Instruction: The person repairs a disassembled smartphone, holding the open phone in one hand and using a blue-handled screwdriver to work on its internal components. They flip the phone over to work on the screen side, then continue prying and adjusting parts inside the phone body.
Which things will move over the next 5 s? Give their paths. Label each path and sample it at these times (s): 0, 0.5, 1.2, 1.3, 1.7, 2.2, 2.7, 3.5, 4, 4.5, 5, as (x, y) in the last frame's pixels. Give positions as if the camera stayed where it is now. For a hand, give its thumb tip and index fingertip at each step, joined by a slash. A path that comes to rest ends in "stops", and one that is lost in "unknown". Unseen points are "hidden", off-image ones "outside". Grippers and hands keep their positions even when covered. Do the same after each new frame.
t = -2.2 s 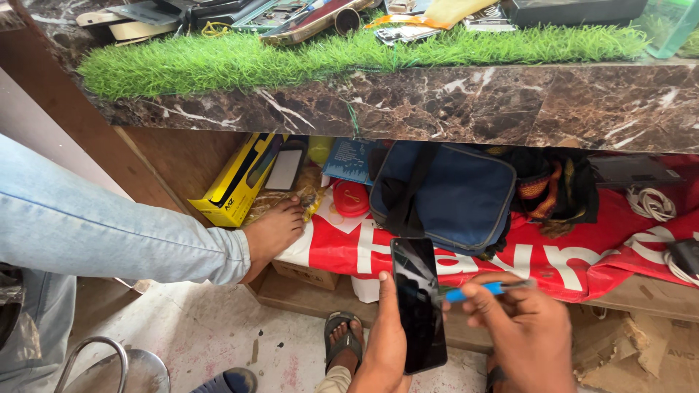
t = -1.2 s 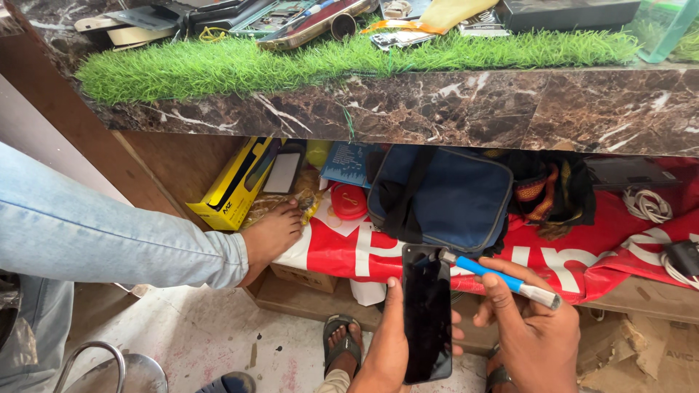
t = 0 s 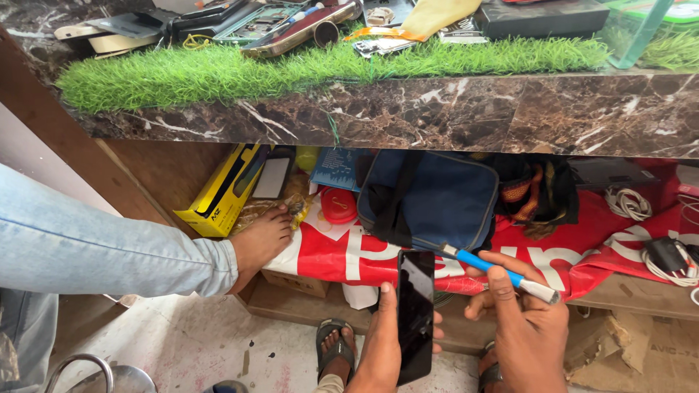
disassembled black smartphone: (415, 317) (406, 313) (411, 315) (413, 315) (412, 311) (415, 308) (413, 307) (421, 304) (415, 304) (404, 301) (416, 311)
blue-handled metal pry tool: (491, 270) (484, 268) (486, 269) (485, 270) (485, 272) (505, 267) hidden hidden outside (504, 290) (446, 314)
left hand: (381, 284)/(428, 305) (372, 286)/(418, 297) (376, 283)/(425, 290) (378, 283)/(427, 291) (375, 283)/(427, 290) (379, 279)/(433, 287) (379, 283)/(432, 295) (384, 277)/(441, 295) (379, 279)/(434, 291) (365, 276)/(426, 281) (378, 286)/(403, 282)
right hand: (496, 270)/(484, 256) (488, 268)/(475, 257) (480, 264)/(472, 258) (477, 266)/(472, 259) (485, 266)/(471, 260) (479, 270)/(485, 248) outside outside outside/(670, 218) (532, 278)/(497, 273) (440, 314)/(437, 302)

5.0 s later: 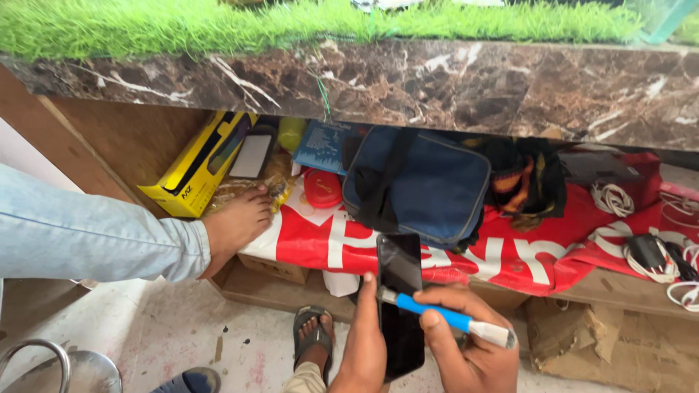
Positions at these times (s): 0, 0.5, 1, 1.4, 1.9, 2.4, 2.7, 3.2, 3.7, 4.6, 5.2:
disassembled black smartphone: (401, 307) (409, 291) (407, 290) (407, 288) (422, 312) (432, 322) (430, 319) (427, 319) (416, 318) (416, 315) (420, 309)
blue-handled metal pry tool: (436, 313) (473, 296) (475, 303) (480, 291) (522, 273) (523, 272) (550, 273) (541, 273) (529, 268) (465, 291) (471, 286)
left hand: (362, 280)/(388, 275) (389, 284)/(410, 285) (389, 284)/(400, 266) (390, 285)/(403, 263) (392, 289)/(427, 313) (404, 296)/(439, 325) (399, 292)/(437, 325) (393, 291)/(436, 323) (379, 283)/(438, 300) (379, 285)/(393, 279) (379, 293)/(394, 283)
right hand: (429, 313)/(426, 300) (467, 296)/(464, 280) (468, 294)/(462, 282) (470, 289)/(467, 274) (536, 266)/(512, 262) (533, 263)/(510, 263) (557, 262)/(536, 263) (548, 263)/(526, 262) (534, 263)/(515, 252) (434, 304)/(437, 281) (452, 299)/(452, 274)

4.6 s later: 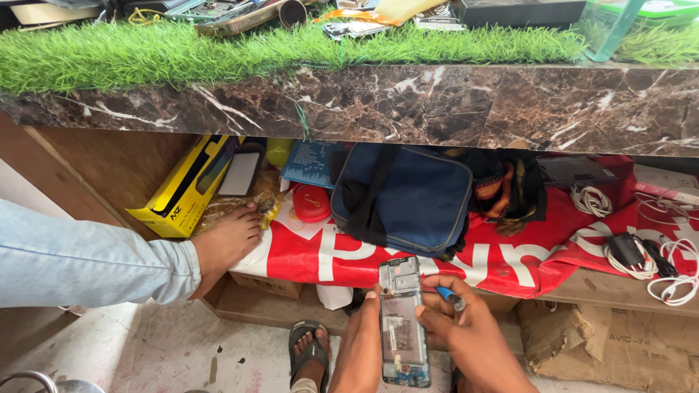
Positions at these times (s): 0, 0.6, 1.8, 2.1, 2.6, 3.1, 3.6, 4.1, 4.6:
disassembled black smartphone: (404, 322) (408, 316) (430, 304) (427, 305) (404, 317) (391, 317) (369, 308) (362, 304) (381, 311)
blue-handled metal pry tool: (449, 296) (455, 290) (481, 287) (475, 286) (454, 289) (450, 287) (443, 295) (411, 338) (415, 326)
left hand: (366, 294)/(381, 288) (367, 302)/(382, 292) (353, 294)/(343, 274) (333, 290)/(346, 315) (351, 286)/(398, 292) (354, 285)/(415, 289) (326, 284)/(393, 286) (324, 281)/(378, 280) (347, 285)/(398, 287)
right hand: (420, 310)/(423, 287) (437, 304)/(437, 280) (463, 299)/(466, 270) (459, 297)/(463, 269) (434, 308)/(436, 275) (419, 307)/(425, 273) (453, 286)/(431, 286) (411, 342)/(403, 335) (412, 323)/(405, 318)

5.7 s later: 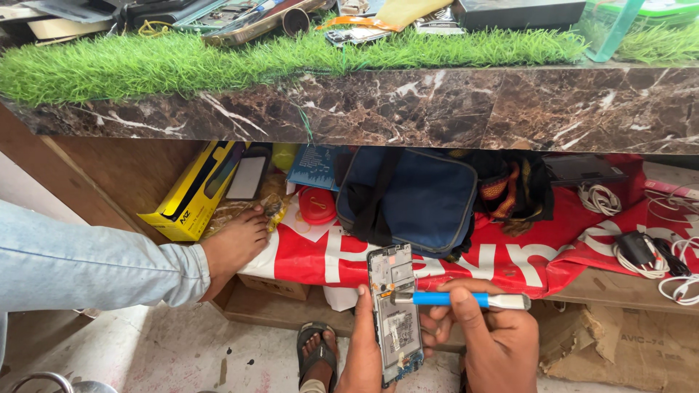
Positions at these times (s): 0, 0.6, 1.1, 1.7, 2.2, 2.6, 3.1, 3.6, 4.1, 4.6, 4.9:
disassembled black smartphone: (396, 313) (397, 315) (396, 318) (406, 325) (409, 328) (409, 327) (399, 315) (392, 313) stops
blue-handled metal pry tool: (452, 299) (450, 304) (504, 277) (496, 276) (495, 280) (495, 278) (469, 292) (423, 302) (426, 305) (437, 302) (451, 305)
left hand: (357, 289)/(421, 306) (358, 287)/(416, 292) (353, 286)/(428, 292) (361, 292)/(446, 307) (364, 294)/(450, 315) (364, 295)/(445, 304) (357, 292)/(424, 292) (354, 293)/(394, 279) (358, 307)/(384, 291) (376, 306)/(388, 304) (380, 307)/(399, 304)
right hand: (456, 293)/(440, 291) (452, 297)/(442, 293) (526, 272)/(498, 268) (519, 271)/(491, 267) (517, 273)/(489, 270) (517, 272)/(491, 269) (469, 295)/(455, 275) (410, 322)/(404, 292) (414, 324)/(406, 297) (432, 317)/(422, 290) (452, 316)/(437, 292)

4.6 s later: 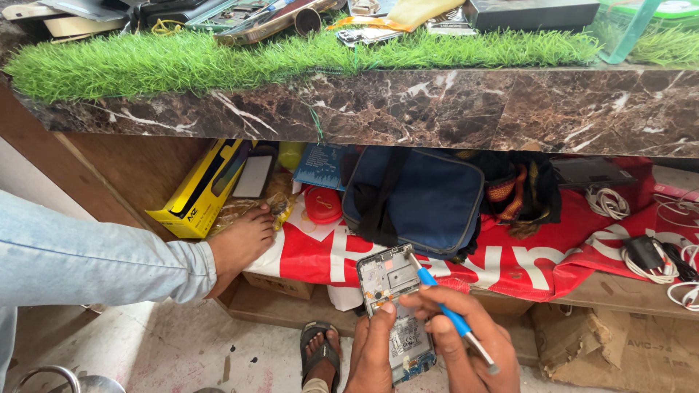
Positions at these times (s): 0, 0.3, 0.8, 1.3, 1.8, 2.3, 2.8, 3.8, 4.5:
blue-handled metal pry tool: (444, 303) (459, 306) (443, 323) (450, 320) (465, 302) (457, 318) (453, 325) (484, 298) (440, 315)
left hand: (382, 306)/(394, 305) (387, 307)/(405, 304) (389, 316)/(419, 300) (386, 304)/(418, 293) (386, 307)/(401, 310) (391, 309)/(410, 310) (391, 308)/(409, 304) (383, 310)/(425, 301) (401, 321)/(408, 314)
right hand: (439, 318)/(429, 291) (460, 317)/(445, 293) (456, 323)/(428, 307) (467, 310)/(434, 313) (497, 288)/(459, 291) (467, 313)/(446, 307) (453, 319)/(440, 310) (479, 307)/(469, 275) (426, 317)/(426, 299)

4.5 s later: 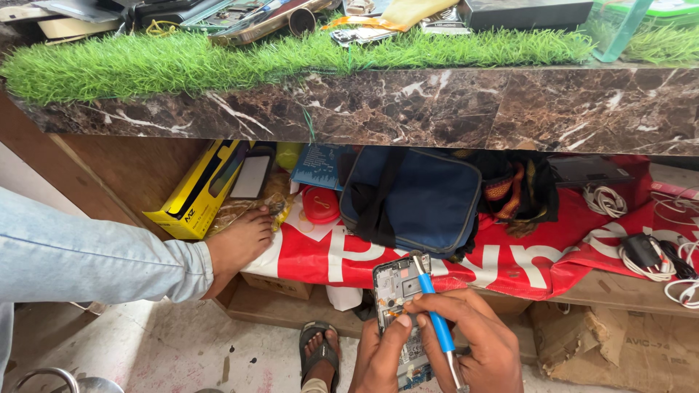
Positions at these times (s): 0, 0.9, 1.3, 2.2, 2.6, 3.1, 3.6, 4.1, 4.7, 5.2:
disassembled black smartphone: (404, 321) (406, 320) (407, 320) (415, 321) (417, 318) (413, 323) (393, 311) (400, 308) (399, 308) (395, 314)
blue-handled metal pry tool: (436, 313) (462, 304) (462, 302) (474, 296) (481, 288) (486, 292) (459, 324) (457, 328) (461, 315) (448, 302)
left hand: (398, 321)/(405, 314) (396, 314)/(401, 315) (397, 314)/(401, 315) (414, 325)/(416, 329) (420, 327)/(430, 336) (404, 318)/(421, 316) (388, 307)/(402, 303) (404, 316)/(411, 315) (404, 313)/(414, 312) (394, 316)/(392, 311)
right hand: (422, 316)/(422, 297) (432, 308)/(432, 290) (432, 310)/(432, 289) (424, 316)/(446, 280) (428, 315)/(451, 275) (471, 299)/(463, 271) (464, 302)/(431, 303) (461, 311)/(437, 322) (477, 301)/(445, 314) (429, 310)/(422, 291)

